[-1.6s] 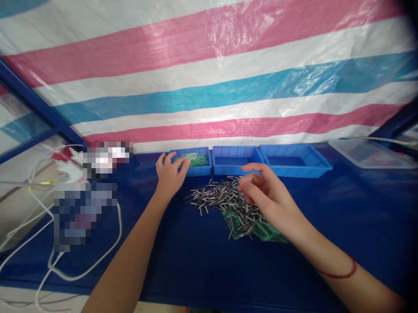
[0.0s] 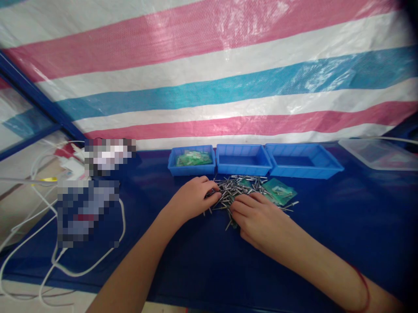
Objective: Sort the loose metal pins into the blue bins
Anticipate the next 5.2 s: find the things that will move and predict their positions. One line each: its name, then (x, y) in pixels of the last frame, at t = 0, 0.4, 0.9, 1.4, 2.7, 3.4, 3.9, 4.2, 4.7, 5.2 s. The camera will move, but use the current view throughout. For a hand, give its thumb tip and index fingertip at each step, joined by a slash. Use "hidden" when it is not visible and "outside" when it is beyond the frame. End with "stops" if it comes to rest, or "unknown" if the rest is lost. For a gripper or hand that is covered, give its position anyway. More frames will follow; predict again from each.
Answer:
green plastic bag of pins: (234, 218) (234, 204) (234, 196) (229, 188) (235, 185) (237, 184) (205, 158) (161, 142) (195, 158) (195, 158)
left hand: (221, 195)/(219, 195) (228, 193)/(225, 198) (236, 204)/(230, 202) (228, 191)/(225, 194) (231, 188)/(233, 186) (221, 170)/(231, 175) (203, 163)/(202, 158) (162, 147)/(156, 142) (184, 164)/(184, 158) (193, 166)/(193, 161)
right hand: (237, 218)/(237, 222) (243, 208)/(236, 212) (245, 192)/(242, 191) (244, 187)/(239, 181) (252, 175)/(232, 203) (251, 192)/(240, 182) (244, 194)/(237, 175) (243, 197)/(235, 177) (239, 199)/(232, 178) (214, 270)/(201, 253)

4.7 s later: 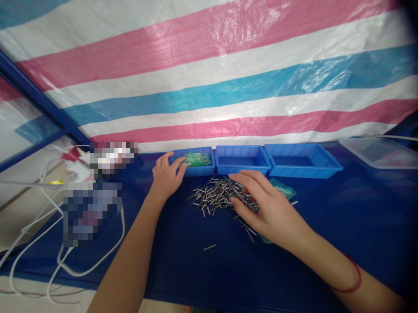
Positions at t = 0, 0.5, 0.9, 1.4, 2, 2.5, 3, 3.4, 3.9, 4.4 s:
green plastic bag of pins: (265, 233) (265, 233) (265, 233) (265, 233) (276, 223) (240, 183) (231, 181) (237, 183) (232, 184) (187, 149)
left hand: (184, 166)/(184, 160) (192, 168)/(193, 162) (199, 169)/(198, 163) (233, 200)/(236, 199) (265, 228)/(267, 230) (226, 179)/(228, 182) (227, 180)/(227, 179) (238, 194)/(243, 186) (218, 170)/(231, 192) (185, 147)/(181, 142)
right hand: (237, 199)/(230, 179) (213, 268)/(200, 252) (217, 228)/(215, 229) (272, 168)/(269, 174) (259, 179)/(260, 187) (240, 195)/(242, 188) (243, 187)/(248, 189) (243, 180)/(242, 193) (250, 193)/(238, 182) (253, 189)/(247, 172)

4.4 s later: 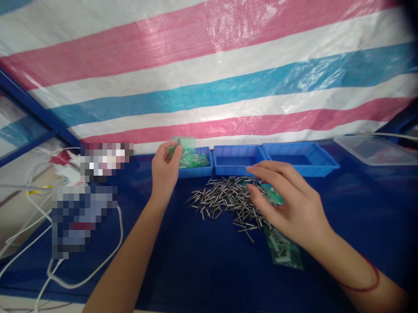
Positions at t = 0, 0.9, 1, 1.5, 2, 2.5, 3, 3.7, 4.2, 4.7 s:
green plastic bag of pins: (185, 150) (189, 160) (189, 160) (189, 160) (189, 160) (189, 160) (189, 160) hidden hidden hidden
green plastic bag of pins: (284, 249) (279, 239) (276, 235) (232, 190) (232, 193) (233, 196) (232, 193) (201, 162) (191, 160) (191, 160)
left hand: (182, 148)/(179, 143) (245, 206)/(245, 197) (247, 211)/(248, 203) (234, 196)/(231, 181) (235, 199)/(232, 201) (222, 181)/(227, 200) (227, 195)/(232, 192) (198, 171)/(198, 166) (188, 165)/(189, 160) (197, 171)/(193, 162)
right hand: (255, 191)/(248, 173) (286, 260)/(272, 244) (285, 255)/(273, 245) (243, 189)/(235, 190) (234, 196)/(234, 198) (242, 202)/(224, 198) (244, 177)/(227, 183) (240, 185)/(241, 169) (241, 184)/(242, 171) unknown

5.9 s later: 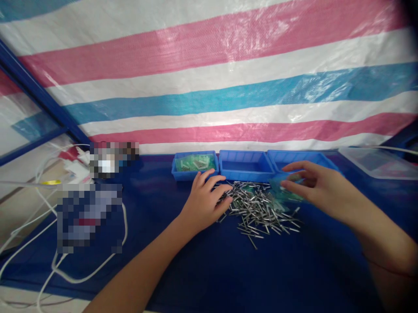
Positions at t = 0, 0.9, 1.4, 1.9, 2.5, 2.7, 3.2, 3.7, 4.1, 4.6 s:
green plastic bag of pins: (286, 188) (237, 196) (236, 197) (243, 203) (185, 155) (189, 159) (197, 162) stops
green plastic bag of pins: hidden hidden hidden hidden hidden hidden (278, 202) (277, 199) (281, 201) (245, 201)
left hand: (232, 200)/(233, 191) (245, 201)/(244, 196) (246, 201)/(240, 202) (223, 178)/(238, 206) (186, 160)/(178, 153) (182, 160)/(177, 153) (193, 166)/(191, 157) (251, 225)/(253, 203) (247, 221)/(252, 204) (250, 210)/(246, 198)
right hand: (281, 184)/(281, 174) (247, 197)/(252, 197) (241, 205)/(236, 202) (258, 205)/(243, 202) (256, 200)/(248, 190) (257, 199)/(248, 190) (280, 188)/(269, 187) (280, 200)/(273, 193) (279, 192)/(277, 190) (255, 199)/(255, 186)

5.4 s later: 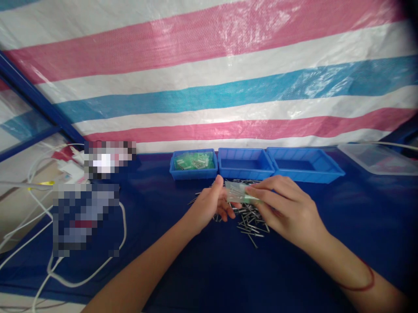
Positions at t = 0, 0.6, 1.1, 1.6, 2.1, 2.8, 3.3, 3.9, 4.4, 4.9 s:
green plastic bag of pins: (240, 193) (187, 154) (195, 160) stops
green plastic bag of pins: (250, 188) (250, 188) (250, 188) (250, 188) (250, 188) (246, 187) (245, 187) (245, 186) (247, 185) (238, 190)
left hand: (226, 175)/(239, 201) (186, 154)/(186, 156) (183, 158)/(182, 157) (202, 167)/(200, 154) (251, 232)/(249, 196) (251, 229)/(250, 197) (251, 229)/(250, 197) (250, 229)/(252, 199) (248, 224)/(248, 199) (243, 198)/(236, 185)
right hand: (256, 199)/(245, 195) (254, 196)/(246, 182) (248, 197)/(241, 182) (261, 189)/(254, 189) (251, 187)/(251, 192) (250, 185)/(254, 192) (250, 187)/(245, 192) (248, 186)/(250, 183) (259, 184)/(256, 184) (252, 191)/(253, 190)

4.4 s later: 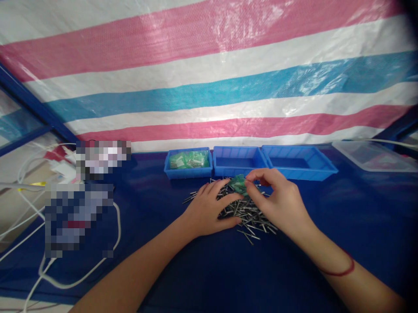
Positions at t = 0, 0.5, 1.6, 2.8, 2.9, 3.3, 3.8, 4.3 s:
green plastic bag of pins: (239, 184) (230, 189) (231, 195) (238, 197) (234, 197) (230, 188) (185, 155) (190, 158)
left hand: (241, 223)/(242, 198) (236, 197)/(229, 184) (232, 198)/(229, 200) (230, 201)/(234, 198) (232, 205)/(234, 193) (230, 198)/(235, 188) (180, 162)/(179, 152) (189, 162)/(182, 151)
right hand: (252, 183)/(249, 183) (244, 190)/(245, 189) (233, 205)/(232, 202) (245, 184)/(232, 189) (241, 190)/(234, 188) (238, 195)/(236, 191) (244, 190)/(243, 179) (239, 193)/(237, 184)

